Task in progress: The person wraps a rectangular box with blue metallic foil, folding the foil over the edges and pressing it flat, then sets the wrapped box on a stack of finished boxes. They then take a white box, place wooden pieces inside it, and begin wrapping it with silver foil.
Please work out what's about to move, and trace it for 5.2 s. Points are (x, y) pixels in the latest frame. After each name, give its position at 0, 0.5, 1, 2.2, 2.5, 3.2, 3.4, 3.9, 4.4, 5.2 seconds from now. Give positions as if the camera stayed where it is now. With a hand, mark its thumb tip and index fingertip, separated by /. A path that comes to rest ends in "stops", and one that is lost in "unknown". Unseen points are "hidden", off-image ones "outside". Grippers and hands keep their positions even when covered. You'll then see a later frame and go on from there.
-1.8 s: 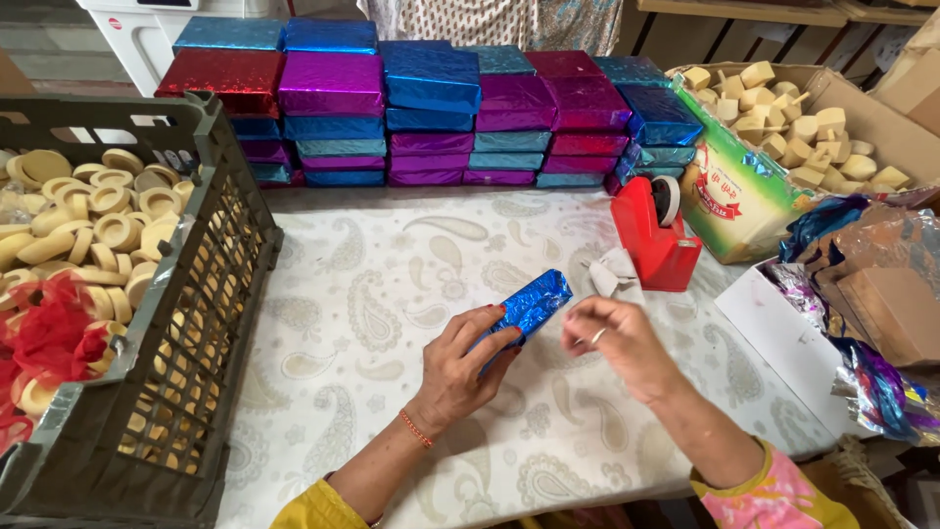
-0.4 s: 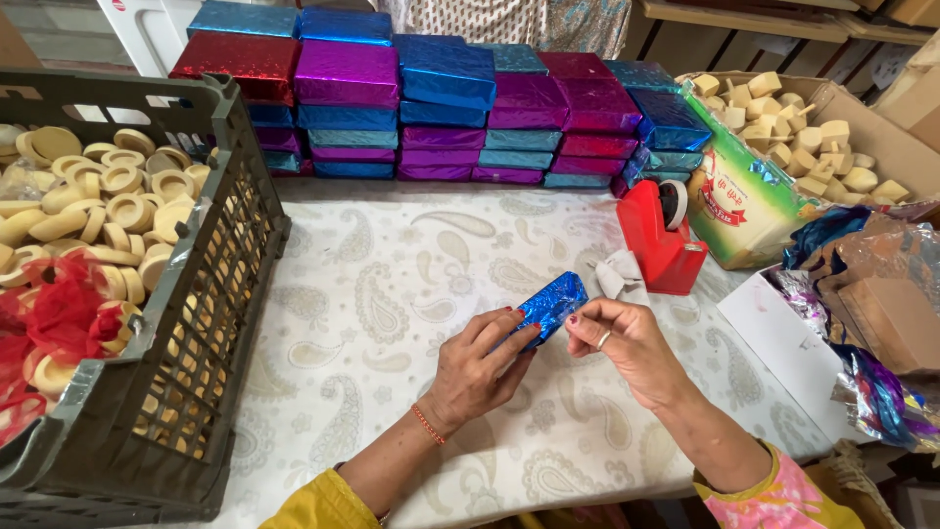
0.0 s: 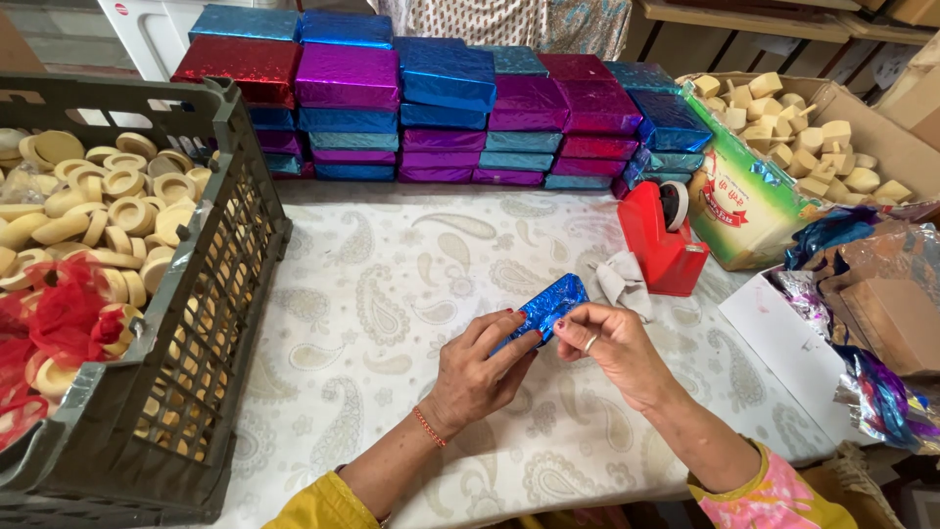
blue foil-wrapped box: (543, 312) (548, 311) (550, 311) (535, 301) (533, 293) (525, 301) (508, 294) (481, 291) (500, 289) (502, 299)
left hand: (529, 352)/(537, 334) (530, 356)/(535, 337) (528, 355)/(535, 335) (522, 345)/(519, 314) (522, 336)/(518, 308) (514, 334)/(489, 287) (495, 307)/(461, 272) (470, 294)/(442, 276) (500, 334)/(504, 289) (458, 303)/(439, 277)
right hand: (563, 327)/(558, 337) (552, 334)/(554, 343) (552, 336)/(565, 355) (548, 327)/(549, 310) (530, 320)/(535, 306) (597, 288)/(592, 266) (577, 278)/(560, 276) (542, 303)/(534, 301) (543, 306)/(531, 302) (559, 287)/(537, 299)

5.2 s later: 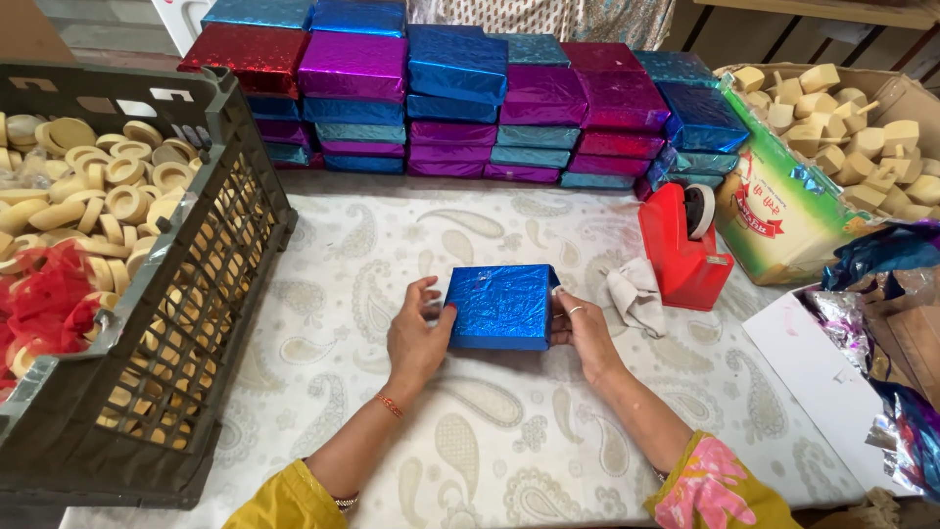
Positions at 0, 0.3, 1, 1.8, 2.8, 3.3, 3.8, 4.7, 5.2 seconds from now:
blue foil-wrapped box: (457, 65) (457, 65) (457, 65) (457, 65) (457, 65) (457, 65) (462, 61) (457, 13) (446, 11)
left hand: (451, 308)/(435, 280) (453, 305)/(442, 276) (467, 322)/(439, 262) (471, 313)/(451, 278) (460, 305)/(447, 285) (483, 126)/(463, 64) (485, 91)/(498, 57) (488, 45)/(482, 8) (461, 43)/(446, 34)
right hand: (561, 296)/(538, 307) (552, 299)/(537, 307) (562, 311)/(544, 284) (548, 304)/(551, 274) (549, 303)/(546, 293) (547, 309)/(544, 295) (545, 315)/(541, 299) (542, 321)/(537, 305) (544, 326)/(540, 308)

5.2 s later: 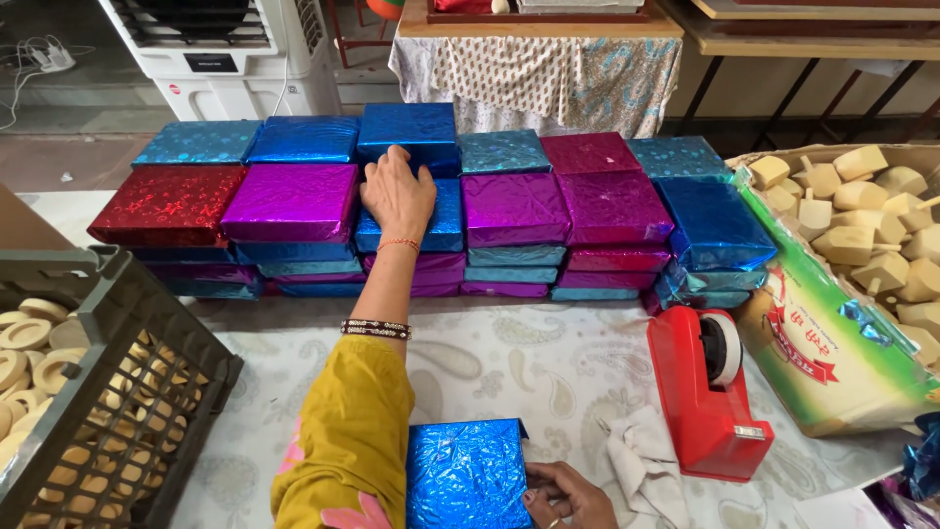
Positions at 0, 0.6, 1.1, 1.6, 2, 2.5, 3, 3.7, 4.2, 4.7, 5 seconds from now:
blue foil-wrapped box: (466, 475) (460, 471) (465, 468) (446, 268) (426, 204) (423, 189) stops
left hand: (422, 167)/(406, 159) (493, 403)/(507, 329) outside/(482, 428) (444, 344)/(464, 243) (416, 260)/(441, 169) (436, 243)/(442, 173) (540, 414)/(533, 360) (530, 412)/(513, 363) outside/(529, 475) outside outside/(510, 519)
right hand: (529, 495)/(525, 464) (526, 489)/(524, 460) (533, 469)/(523, 452) (541, 460)/(527, 451) (533, 474)/(526, 453) (532, 480)/(524, 461) (533, 479)/(525, 461) (556, 446)/(543, 439) (559, 445)/(540, 447) (546, 449)/(535, 453) (536, 491)/(537, 482)

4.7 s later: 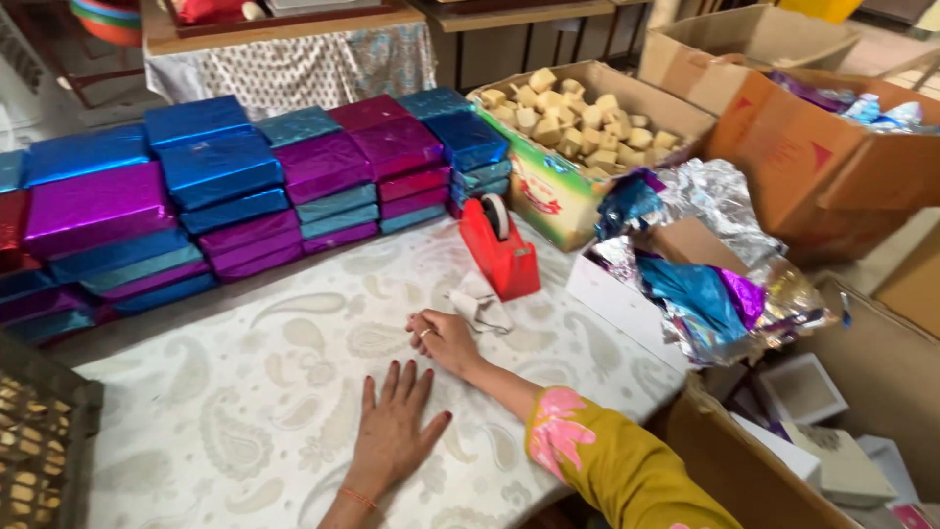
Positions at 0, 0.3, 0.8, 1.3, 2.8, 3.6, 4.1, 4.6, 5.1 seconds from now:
white box tray with silver lining: (887, 467) (887, 467) (887, 467) (887, 467) (784, 446) (842, 371) (895, 426) (872, 476) (872, 476)
left hand: (447, 415)/(426, 369) (406, 393)/(402, 372) (385, 391)/(381, 369) stops
right hand: (414, 319)/(409, 330) (416, 349)/(416, 345) (572, 425)/(561, 401) (776, 378)/(765, 380) (780, 393)/(785, 401) (784, 377)/(787, 372) (812, 399)/(815, 397) (759, 435)/(761, 415) (777, 450)/(769, 431)

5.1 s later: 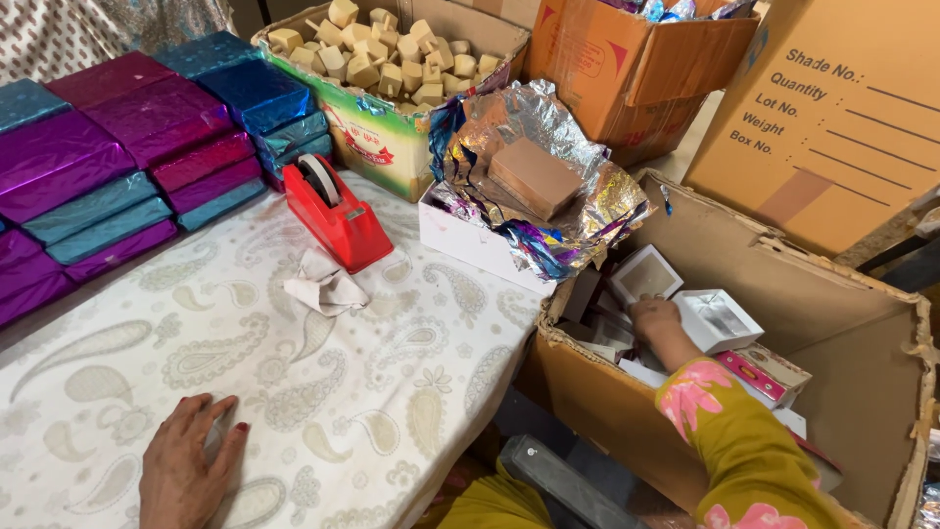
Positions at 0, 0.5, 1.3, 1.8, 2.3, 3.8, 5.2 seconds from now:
cream box with ornate pattern: hidden hidden (533, 221) (315, 356) (299, 407) (267, 410) (269, 399)
white box tray with silver lining: (715, 320) (753, 322) (714, 308) stops
left hand: (241, 426)/(227, 400) (243, 426)/(232, 398) (241, 420)/(229, 393) (231, 412)/(218, 385) (234, 414)/(221, 387) (249, 426)/(205, 378) (80, 425)/(114, 380)
right hand: (645, 326)/(637, 312) (677, 290)/(687, 260) (559, 256)/(568, 251) (377, 391)/(361, 399) (374, 400)/(352, 356) (346, 369)/(338, 344) (508, 366)/(499, 338)

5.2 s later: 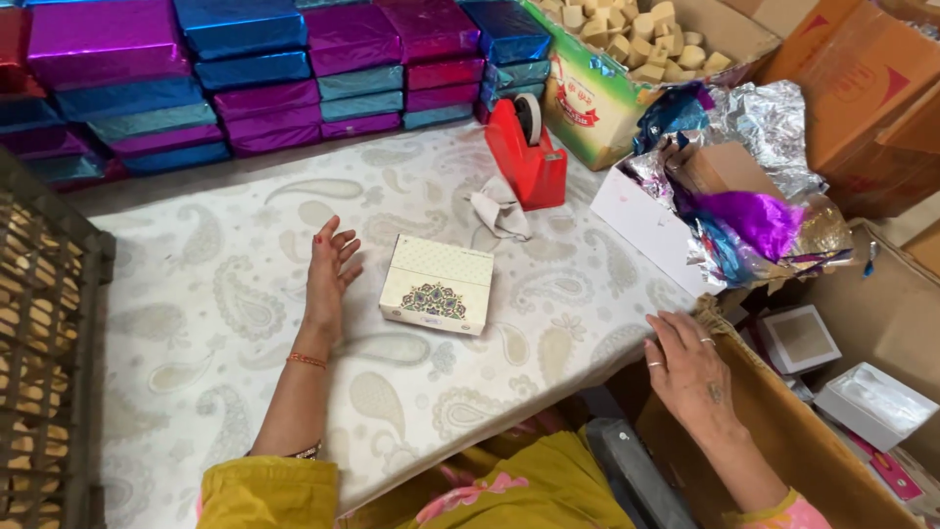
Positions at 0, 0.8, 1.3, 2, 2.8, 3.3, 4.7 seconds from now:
cream box with ornate pattern: (436, 284) (440, 286) (497, 233) (438, 291) stops
purple and silver foil sheet: (752, 220) (752, 220) (752, 220) (752, 220) (748, 219) (797, 230) (797, 223)
left hand: (321, 236)/(338, 218) (290, 243)/(312, 225) (282, 241)/(306, 225) (290, 239)/(313, 228) (300, 234)/(324, 223) (301, 233)/(325, 224) (315, 232)/(334, 227)
right hand: (651, 346)/(653, 318) (461, 334)/(452, 270) (549, 241)/(507, 233) (468, 347)/(460, 286) (782, 189)/(795, 181) (701, 239)/(704, 232) (706, 201)/(707, 198)

